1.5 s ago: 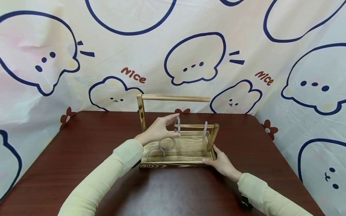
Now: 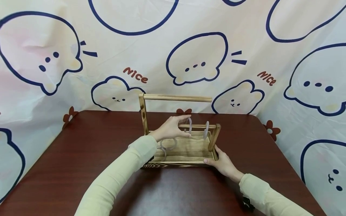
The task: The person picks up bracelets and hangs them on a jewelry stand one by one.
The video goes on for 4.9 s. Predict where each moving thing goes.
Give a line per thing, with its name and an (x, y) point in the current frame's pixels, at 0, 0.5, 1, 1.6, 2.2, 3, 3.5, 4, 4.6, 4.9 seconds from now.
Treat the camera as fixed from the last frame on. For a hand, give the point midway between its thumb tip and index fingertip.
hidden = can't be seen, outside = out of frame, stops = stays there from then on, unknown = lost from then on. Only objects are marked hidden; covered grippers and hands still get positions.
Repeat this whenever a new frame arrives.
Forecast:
left hand: (189, 125) (189, 127) (189, 127) (189, 127) (172, 126) (144, 144) (140, 149) stops

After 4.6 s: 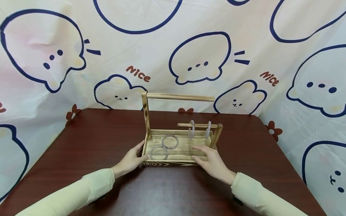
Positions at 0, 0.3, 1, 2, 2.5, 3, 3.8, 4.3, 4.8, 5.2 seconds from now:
right hand: (188, 152) (176, 152) (165, 143) (167, 143) (169, 143) (168, 145) (168, 145) (165, 144) (161, 142) (158, 142)

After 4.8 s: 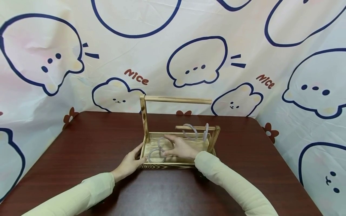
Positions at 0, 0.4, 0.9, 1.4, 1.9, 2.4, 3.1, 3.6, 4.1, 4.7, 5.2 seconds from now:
translucent pale lilac bangle: (166, 146) (163, 145) (161, 143) (167, 137) (180, 129) (195, 123) (209, 118) (215, 113) (217, 105) (211, 100) (204, 97)
right hand: (159, 144) (156, 144) (154, 143) (160, 137) (173, 128) (189, 122) (203, 116) (209, 113) (211, 105) (205, 100) (199, 95)

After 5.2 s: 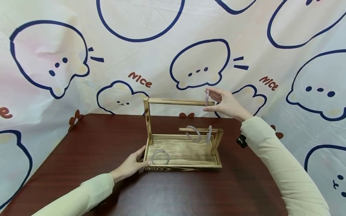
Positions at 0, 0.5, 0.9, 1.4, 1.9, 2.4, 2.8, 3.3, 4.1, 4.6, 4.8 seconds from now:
translucent pale lilac bangle: (207, 98) (200, 99) (193, 99) (185, 97) (176, 97) (168, 98) (166, 100) (164, 105) stops
right hand: (201, 97) (194, 99) (187, 99) (178, 97) (169, 98) (162, 99) (160, 101) (158, 106) (158, 105) (159, 96) (161, 93)

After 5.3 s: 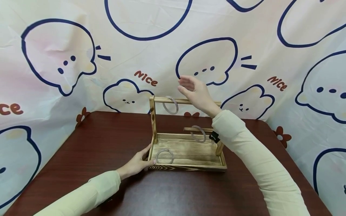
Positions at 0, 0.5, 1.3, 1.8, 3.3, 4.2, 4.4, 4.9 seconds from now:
right hand: (175, 83) (175, 99) (167, 144) (164, 151) (163, 153) (158, 153) stops

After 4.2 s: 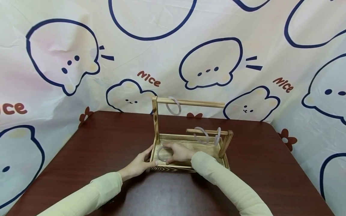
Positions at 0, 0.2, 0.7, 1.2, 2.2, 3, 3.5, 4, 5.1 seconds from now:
translucent pale lilac bangle: (165, 154) (166, 154) (166, 154) (166, 155) (165, 146) (169, 139) (185, 133) (201, 129) (225, 121)
right hand: (160, 154) (160, 154) (161, 154) (160, 152) (159, 146) (162, 139) (178, 131) (196, 127) (219, 119)

